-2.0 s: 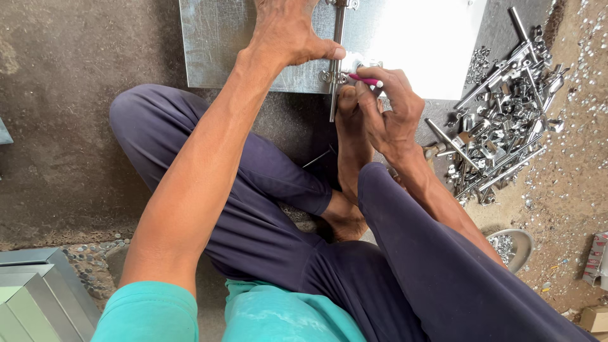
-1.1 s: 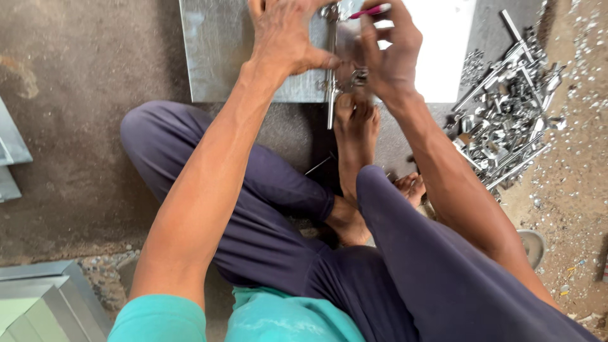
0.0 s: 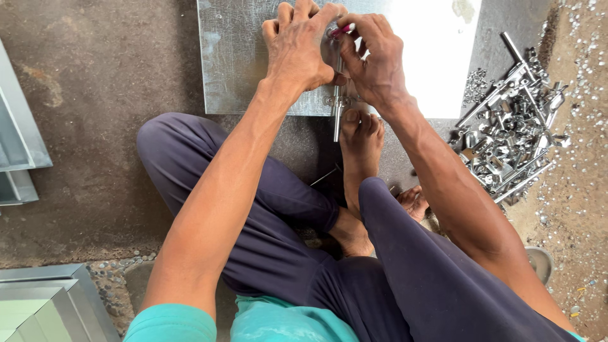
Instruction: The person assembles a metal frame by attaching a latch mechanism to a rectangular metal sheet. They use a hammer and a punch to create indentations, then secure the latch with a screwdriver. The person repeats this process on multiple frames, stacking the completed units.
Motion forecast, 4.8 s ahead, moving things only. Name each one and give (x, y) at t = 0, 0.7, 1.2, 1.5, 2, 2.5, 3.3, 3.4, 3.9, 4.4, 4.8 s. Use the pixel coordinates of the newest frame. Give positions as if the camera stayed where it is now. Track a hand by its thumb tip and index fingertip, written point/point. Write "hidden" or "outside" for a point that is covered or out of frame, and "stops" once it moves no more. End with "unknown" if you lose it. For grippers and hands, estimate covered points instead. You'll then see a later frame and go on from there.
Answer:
rectangular galvanized metal panel: (337, 52) (337, 52) (337, 52) (337, 52) (337, 52) (337, 52) (337, 52) (337, 52) (351, 45) (360, 72) (367, 73)
steel latch bolt with hasp: (339, 81) (343, 77) (340, 80) (343, 85) (341, 83) (335, 87) (157, 43) (166, 36) stops
pink marker pen: (342, 30) (405, 91) (401, 98) (382, 100) (388, 87) (411, 121) stops
small steel bolt guide bracket: hidden (341, 96) (340, 100) hidden hidden hidden (168, 48) (181, 51) stops
small steel latch staple plate: (367, 91) (367, 91) (367, 91) (370, 86) (368, 86) (361, 89) (419, 133) (424, 122) (406, 84) hidden hidden
left hand: (335, 80)/(343, 14) (351, 72)/(334, 34) (338, 70)/(332, 59) (364, 95)/(367, 75) (362, 94)/(363, 78) (351, 94)/(349, 57) (149, 16)/(143, 9) (211, 55)/(216, 70) (273, 55)/(286, 64) (293, 102)/(299, 101) (322, 137)/(316, 132)
right hand: (343, 36)/(343, 24) (406, 88)/(392, 89) (399, 93)/(397, 86) (377, 105)/(379, 93) (384, 91)/(383, 82) (403, 126)/(402, 114) (414, 129)/(421, 123) (415, 124)/(426, 120) (481, 85)/(478, 101) (460, 107)/(458, 116) (360, 140)/(358, 125)

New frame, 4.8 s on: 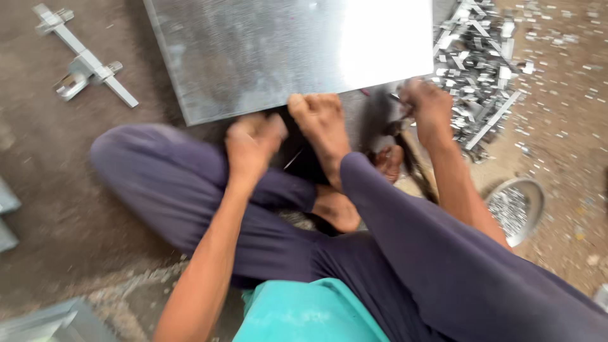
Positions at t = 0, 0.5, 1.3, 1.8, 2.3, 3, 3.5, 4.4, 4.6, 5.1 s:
wooden-handled hammer: (414, 161) (410, 149) (410, 100) (399, 95) (384, 100) (427, 100) (399, 99) (455, 100) (437, 116) (428, 92)
steel punch: hidden (274, 64) (291, 56) (313, 54) (315, 64) (302, 59) (269, 44) (335, 40) (339, 42) (337, 48)
left hand: (276, 126)/(270, 123) (281, 68)/(281, 62) (297, 58)/(299, 50) (320, 61)/(317, 53) (321, 60)/(320, 51) (301, 66)/(304, 59) (285, 45)/(286, 39) (339, 42)/(339, 35) (338, 45)/(334, 42) (340, 58)/(343, 48)
right hand: (315, 120)/(308, 106) (286, 101)/(285, 97) (411, 139)/(404, 132) (406, 152)/(399, 147) (420, 148)/(408, 146) (422, 152)/(415, 146) (393, 137)/(390, 139) (425, 132)/(417, 137) (417, 133)/(409, 138) (386, 138)/(385, 139)

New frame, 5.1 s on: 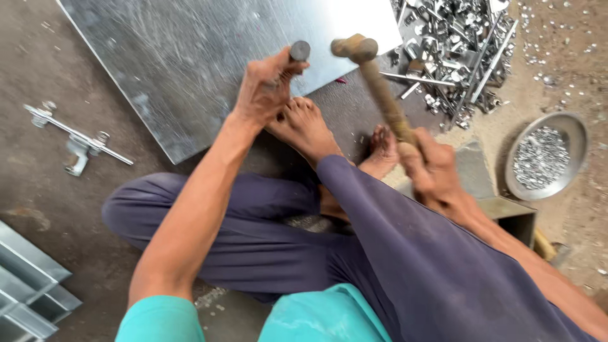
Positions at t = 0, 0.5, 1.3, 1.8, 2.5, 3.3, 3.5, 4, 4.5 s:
rectangular galvanized metal panel: (233, 52) (233, 52) (235, 69) (228, 84) stops
wooden-handled hammer: (382, 95) (481, 108) (332, 57) (298, 77) (322, 55) (413, 27) (320, 61) (388, 144) (331, 134)
steel punch: (299, 55) (308, 51) (107, 123) (165, 52) (224, 41) (249, 30) (254, 36) (222, 102) hidden
left hand: (306, 65)/(305, 53) (310, 64)/(307, 55) (119, 120)/(125, 121) (179, 56)/(179, 43) (230, 48)/(228, 37) (254, 44)/(253, 37) (256, 42)/(254, 36) (235, 106)/(240, 99) (124, 170)/(132, 173)
right hand: (374, 136)/(375, 136) (282, 125)/(278, 111) (353, 110)/(359, 98) (325, 122)/(326, 108) (351, 105)/(345, 104) (388, 107)/(382, 101) (370, 110)/(368, 108) (286, 149)/(264, 139) (328, 117)/(321, 101)

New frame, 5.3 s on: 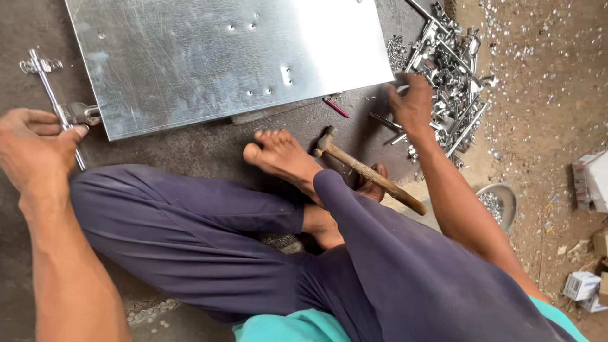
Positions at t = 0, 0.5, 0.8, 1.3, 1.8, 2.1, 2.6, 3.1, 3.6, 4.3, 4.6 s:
rectangular galvanized metal panel: (233, 52) (233, 52) (233, 52) (233, 52) (233, 52) (233, 52) (233, 52) (233, 52) (233, 52) (220, 31) (279, 13)
steel latch bolt with hasp: (59, 110) (54, 134) (47, 138) stops
small steel bolt guide bracket: (69, 133) (68, 165) (79, 200) (258, 161) (288, 133) (277, 138) (286, 149) (265, 108) (259, 96) (283, 80) hidden
left hand: (87, 130)/(55, 121) (72, 125)/(33, 105) (71, 197)/(33, 180) (252, 179)/(248, 163) (290, 152)/(290, 138) (283, 156)/(282, 141) (279, 158)/(278, 144) (252, 109)/(250, 102) (253, 100)/(247, 95) (132, 126)/(152, 92) (340, 131)/(366, 124)
right hand: (394, 88)/(400, 81) (404, 86)/(408, 81) (418, 86)/(423, 85) (414, 74)/(413, 76) (332, 143)/(332, 138) (294, 154)/(291, 146) (297, 141)/(294, 134) (280, 108)/(284, 98) (271, 90)/(268, 75) (281, 102)/(287, 77) outside

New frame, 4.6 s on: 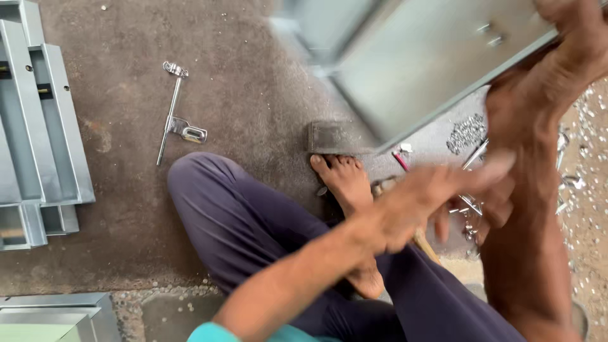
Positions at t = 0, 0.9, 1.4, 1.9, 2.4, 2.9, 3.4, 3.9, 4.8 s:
rectangular galvanized metal panel: (418, 52) (385, 41) (363, 27) (340, 82) (337, 91) (339, 95) (335, 96) (336, 100) (348, 76)
wooden-handled hammer: (416, 236) (416, 236) (416, 236) (416, 236) (416, 236) (429, 216) (414, 144) (439, 136) (486, 97)
dark iron anvil block: (340, 137) (366, 116) (376, 109) hidden hidden hidden hidden hidden hidden
left hand: (468, 157)/(481, 163) (382, 75)/(373, 95) (359, 34)/(355, 50) (345, 116)/(344, 120) (346, 124)/(347, 122) (348, 126)/(347, 118) (347, 113)/(345, 106) (349, 113)/(348, 106) (342, 99)/(346, 100)
right hand: (520, 35)/(522, 40) (428, 90)/(403, 93) (358, 113)/(393, 84) (441, 113)/(440, 113) (435, 111)/(435, 112) (349, 180)/(332, 161) (339, 167)/(329, 154) (339, 165)/(333, 153) (431, 139)/(436, 144)

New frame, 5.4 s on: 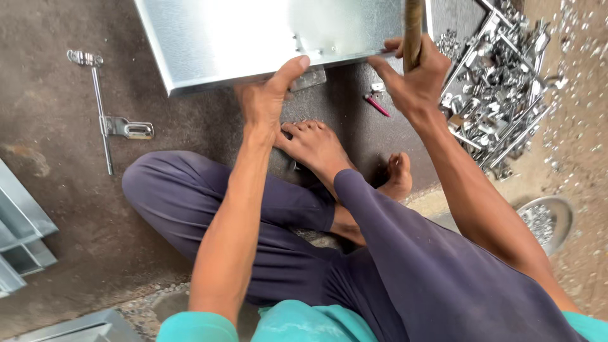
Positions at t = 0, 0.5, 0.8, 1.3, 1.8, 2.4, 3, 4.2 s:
rectangular galvanized metal panel: (285, 34) (293, 44) (290, 43) (288, 44) (271, 10) stops
wooden-handled hammer: (412, 33) (373, 84) (356, 83) (520, 116) (382, 136) (397, 140) stops
small steel latch staple plate: (377, 88) (377, 88) (377, 88) (377, 88) (377, 88) (377, 79) (374, 103) (384, 97)
left hand: (303, 68)/(287, 60) (296, 75)/(284, 61) (294, 76)/(278, 58) (294, 79)/(277, 63) (328, 80)/(324, 88) (385, 90)/(388, 77) (382, 109)/(377, 97) (377, 100)/(379, 96)
right hand: (382, 63)/(398, 61) (383, 124)/(380, 132) (294, 142)/(278, 133) (299, 146)/(283, 138) (388, 159)/(400, 153) (454, 90)/(460, 92) (435, 75)/(435, 72) (405, 97)/(403, 89)

